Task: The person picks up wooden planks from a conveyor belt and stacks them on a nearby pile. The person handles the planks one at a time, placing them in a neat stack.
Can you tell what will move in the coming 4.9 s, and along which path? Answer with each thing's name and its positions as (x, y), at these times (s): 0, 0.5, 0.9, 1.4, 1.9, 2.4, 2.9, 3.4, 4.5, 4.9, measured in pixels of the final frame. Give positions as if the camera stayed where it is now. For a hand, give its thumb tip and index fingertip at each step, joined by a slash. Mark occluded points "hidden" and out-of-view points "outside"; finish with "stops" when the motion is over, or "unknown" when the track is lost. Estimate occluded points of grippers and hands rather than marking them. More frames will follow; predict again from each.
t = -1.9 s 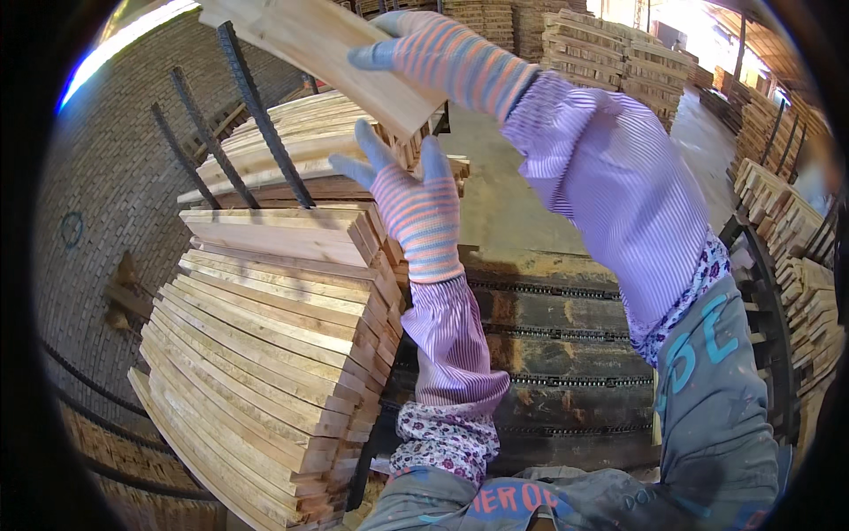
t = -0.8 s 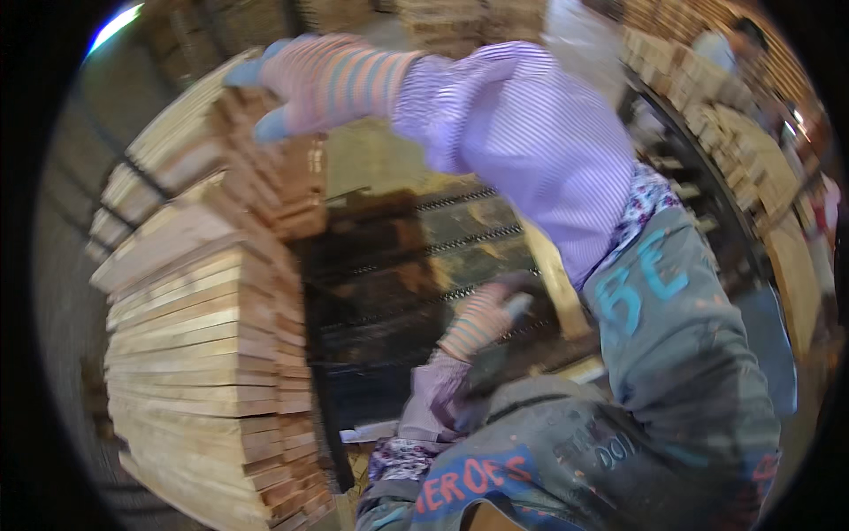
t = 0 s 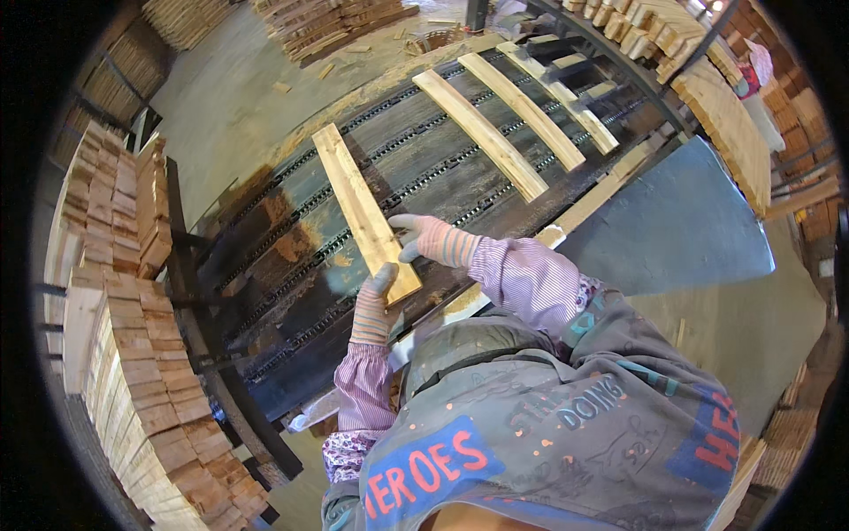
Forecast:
pale wooden plank: (365, 210) (390, 171) (437, 145) (479, 134) hidden hidden hidden hidden hidden hidden
pale wooden plank: (480, 133) (469, 128) (486, 135) (502, 131) hidden hidden hidden hidden hidden hidden
pinkish wooden plank: (524, 109) (524, 109) (524, 109) (524, 109) (524, 109) (524, 109) (524, 109) (447, 132) (549, 97) (555, 74)
pale wooden plank: (562, 96) (562, 96) (562, 96) (562, 96) (562, 96) (562, 96) (562, 96) (514, 117) (545, 64) (539, 70)
short wooden plank: hidden hidden hidden hidden hidden hidden (561, 71) (561, 71) (529, 25) (538, 48)
left hand: (384, 263)/(392, 255) (426, 241)/(420, 230) (449, 198)/(456, 204) (475, 190)/(477, 194) (404, 222)/(408, 219) (414, 227)/(417, 220) (471, 224)/(453, 215) (491, 223)/(457, 192) (569, 144)/(548, 143) (567, 139)/(539, 132)
right hand: (398, 256)/(389, 225) (493, 185)/(502, 158) (495, 172)/(477, 170) (516, 175)/(484, 170) (200, 7)/outside (83, 130)/(76, 124) (522, 123)/(515, 105) (536, 149)/(521, 142) (553, 91)/(545, 76) (550, 95)/(544, 75)

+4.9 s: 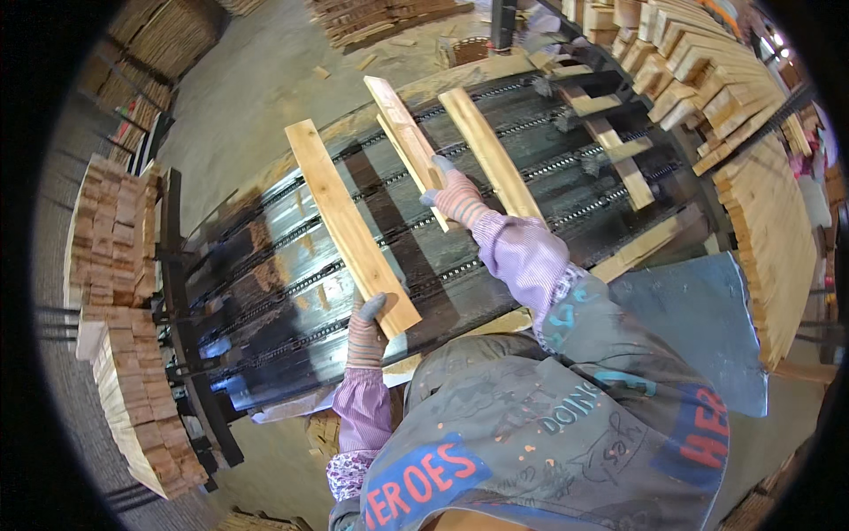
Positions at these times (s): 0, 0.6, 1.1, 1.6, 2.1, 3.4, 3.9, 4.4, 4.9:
pinkish wooden plank: (352, 226) (387, 224) (377, 238) (393, 239) (402, 223) (114, 276) (66, 377) (92, 347) (92, 347)
pale wooden plank: (413, 166) (470, 164) (446, 191) (407, 231) (489, 159) (526, 78) (445, 80) (56, 181) (59, 222)
short wooden plank: (407, 135) (461, 151) (434, 179) hidden hidden hidden hidden hidden hidden
yellowish wooden plank: (494, 157) (459, 191) (435, 215) (398, 237) (484, 162) (526, 77) (446, 79) (58, 175) (59, 221)
pale wooden plank: (608, 146) (608, 146) (608, 146) (608, 146) (519, 157) (530, 78) (443, 76) hidden (56, 221)
left hand: (382, 300)/(374, 272) (403, 292)/(401, 266) (400, 295)/(397, 269) (446, 301)/(403, 268) (433, 296)/(409, 258) (216, 349)/(182, 329) (74, 324)/(80, 352) (95, 317)/(73, 331) (284, 381)/(271, 360)
right hand: (423, 202)/(435, 163) (494, 219)/(475, 207) (479, 240)/(442, 245) (415, 295)/(414, 251) (511, 239)/(521, 188) (494, 196)/(513, 148) (470, 201)/(473, 174) (132, 175)/(129, 116) (75, 187)/(69, 165)

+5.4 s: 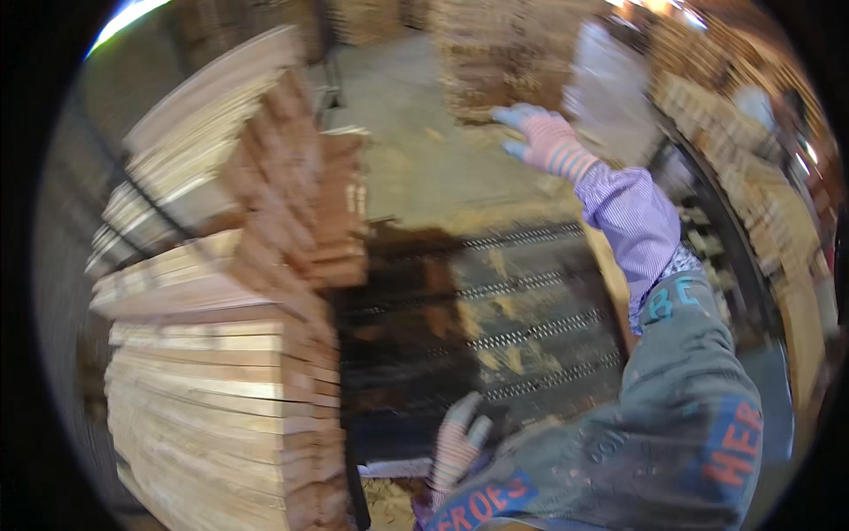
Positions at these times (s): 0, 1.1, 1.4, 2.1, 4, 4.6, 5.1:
pinkish wooden plank: (610, 285) (610, 243) (603, 249) (589, 292) (622, 280) (639, 269) (659, 284)
pale wooden plank: hidden (707, 267) (707, 267) (703, 249) (729, 270) (720, 268) (720, 270)
left hand: (486, 420)/(477, 396) (653, 411)/(647, 392) (683, 381)/(677, 367) (693, 323)/(679, 322) (700, 326)/(691, 303) (706, 324)/(695, 297) (718, 320)/(704, 302)
right hand: (505, 145)/(497, 112) (674, 315)/(684, 295) (672, 310)/(679, 286) (696, 298)/(700, 276) (731, 286)/(710, 287) (719, 290)/(702, 281) (717, 294)/(703, 277)

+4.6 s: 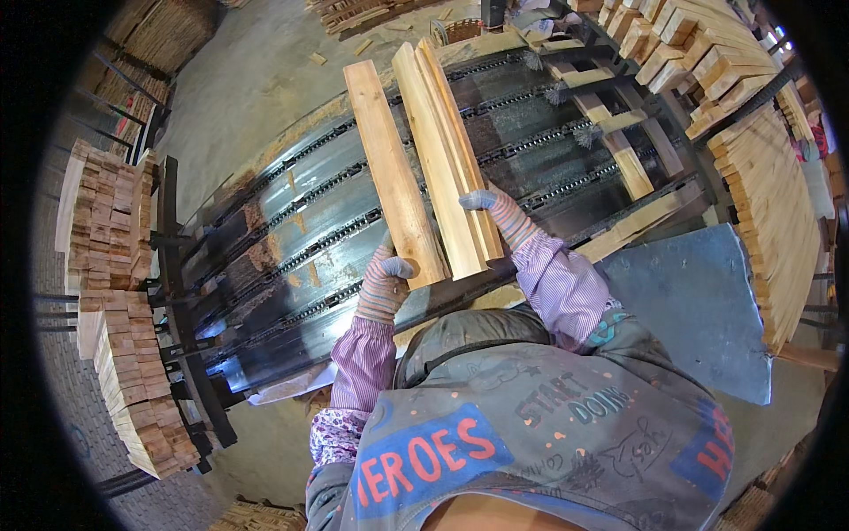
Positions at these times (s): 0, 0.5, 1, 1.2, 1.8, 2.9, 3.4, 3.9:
pinkish wooden plank: (394, 173) (429, 183) (442, 184) (428, 193) (395, 199) hidden (86, 350) (70, 347)
pale wooden plank: (454, 157) (463, 159) (472, 167) (476, 165) (520, 144) (511, 70) (337, 44) hidden
pale wooden plank: (438, 162) (455, 172) (470, 171) (479, 168) (519, 147) (508, 71) (320, 48) hidden
pale wooden plank: (613, 139) (613, 139) (613, 139) (613, 139) (537, 137) (515, 56) (269, 56) hidden
left hand: (404, 273)/(413, 218) (434, 265)/(441, 221) (463, 257)/(437, 218) (442, 256)/(427, 223) (384, 238)/(414, 234) (95, 334)/(74, 351) (80, 294)/(84, 321) (96, 361)/(88, 373)
right hand: (461, 200)/(449, 181) (459, 207)/(463, 171) (458, 219)/(465, 182) (476, 212)/(478, 176) (536, 168)/(558, 135) (478, 183)/(507, 133) (406, 182)/(422, 137) unknown

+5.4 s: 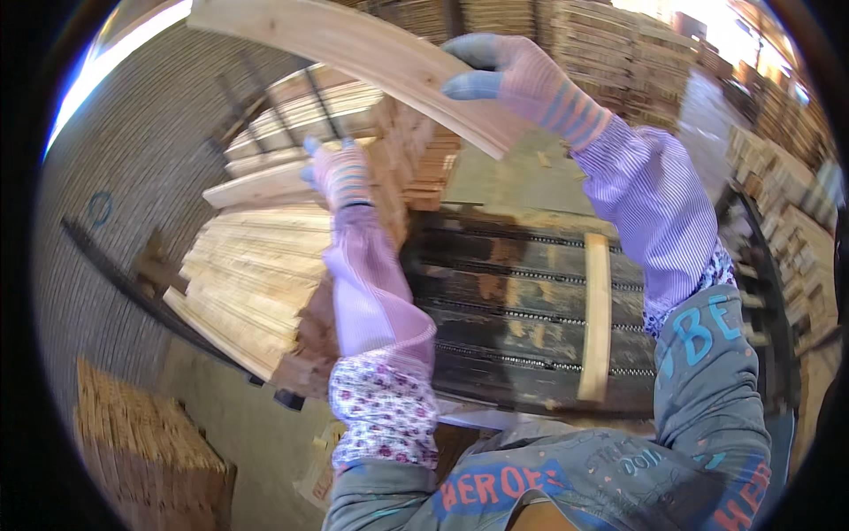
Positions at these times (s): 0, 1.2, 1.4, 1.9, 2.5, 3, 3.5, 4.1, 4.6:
pale wooden plank: (365, 56) (670, 298) (680, 295) (716, 307) (711, 299) (692, 300) (678, 316) (663, 315) (673, 320)
pinkish wooden plank: (596, 316) (577, 306) (616, 296) (651, 302) (648, 303) (657, 293) (660, 320) (650, 315) (637, 303)
pale wooden plank: hidden (731, 319) (731, 319) (731, 319) (731, 319) (702, 308) (697, 321) (674, 324) (686, 326)
pale wooden plank: hidden (762, 323) (762, 323) (762, 323) (762, 323) (762, 323) (762, 323) (762, 323) (726, 317)
left hand: (338, 150)/(312, 156) (547, 366)/(553, 333) (578, 369)/(586, 335) (612, 340)/(619, 331) (591, 326)/(623, 331) (615, 335)/(624, 329) (647, 364)/(636, 342) (637, 370)/(619, 343) (626, 358)/(614, 340)
right hand: (448, 97)/(437, 67) (660, 348)/(659, 324) (674, 349)/(669, 327) (710, 356)/(701, 331) (693, 350)/(706, 330) (681, 339)/(680, 318) (672, 365)/(665, 335) (655, 394)/(671, 363) (678, 377)/(666, 356)

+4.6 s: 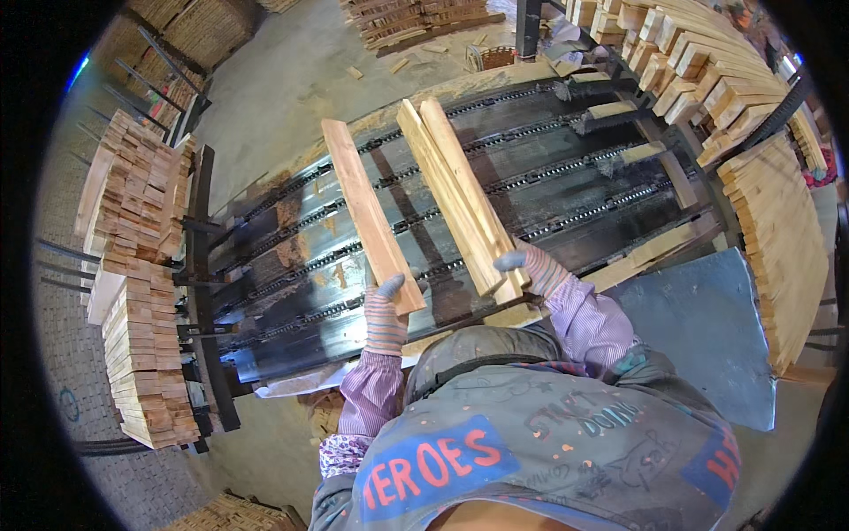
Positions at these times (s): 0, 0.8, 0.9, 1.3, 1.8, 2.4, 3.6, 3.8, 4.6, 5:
pale wooden plank: (458, 199) (429, 216) (433, 208) (520, 93) (446, 86) (393, 142) (81, 203) (83, 204) hidden hidden
pinkish wooden plank: (371, 215) (394, 227) (380, 228) (359, 238) (89, 269) (95, 320) (106, 303) (106, 303) hidden hidden
pale wooden plank: (451, 210) (428, 224) (431, 214) (518, 94) (444, 87) (389, 143) (81, 203) (83, 204) hidden hidden
pale wooden plank: (471, 186) (429, 220) (431, 212) (517, 95) (444, 85) (386, 142) (79, 201) (81, 202) hidden hidden
pale wooden plank: hidden (635, 168) (635, 168) (635, 168) (635, 168) (635, 168) hidden hidden (360, 222) (380, 234)
left hand: (402, 277)/(393, 257) (409, 277)/(417, 266) (401, 282)/(394, 271) (402, 308)/(373, 292) (194, 310)/(151, 313) (103, 265)/(105, 294) (291, 335)/(286, 316) (290, 339)/(285, 317) (379, 317)/(395, 299) (442, 303)/(450, 285)
right hand: (495, 267)/(481, 240) (450, 280)/(435, 249) (462, 271)/(446, 245) (480, 225)/(487, 201) (488, 197)/(501, 180) (465, 225)/(474, 206) (105, 154)/(100, 138) (157, 128)/(146, 109) (439, 281)/(442, 269) (498, 256)/(507, 229)

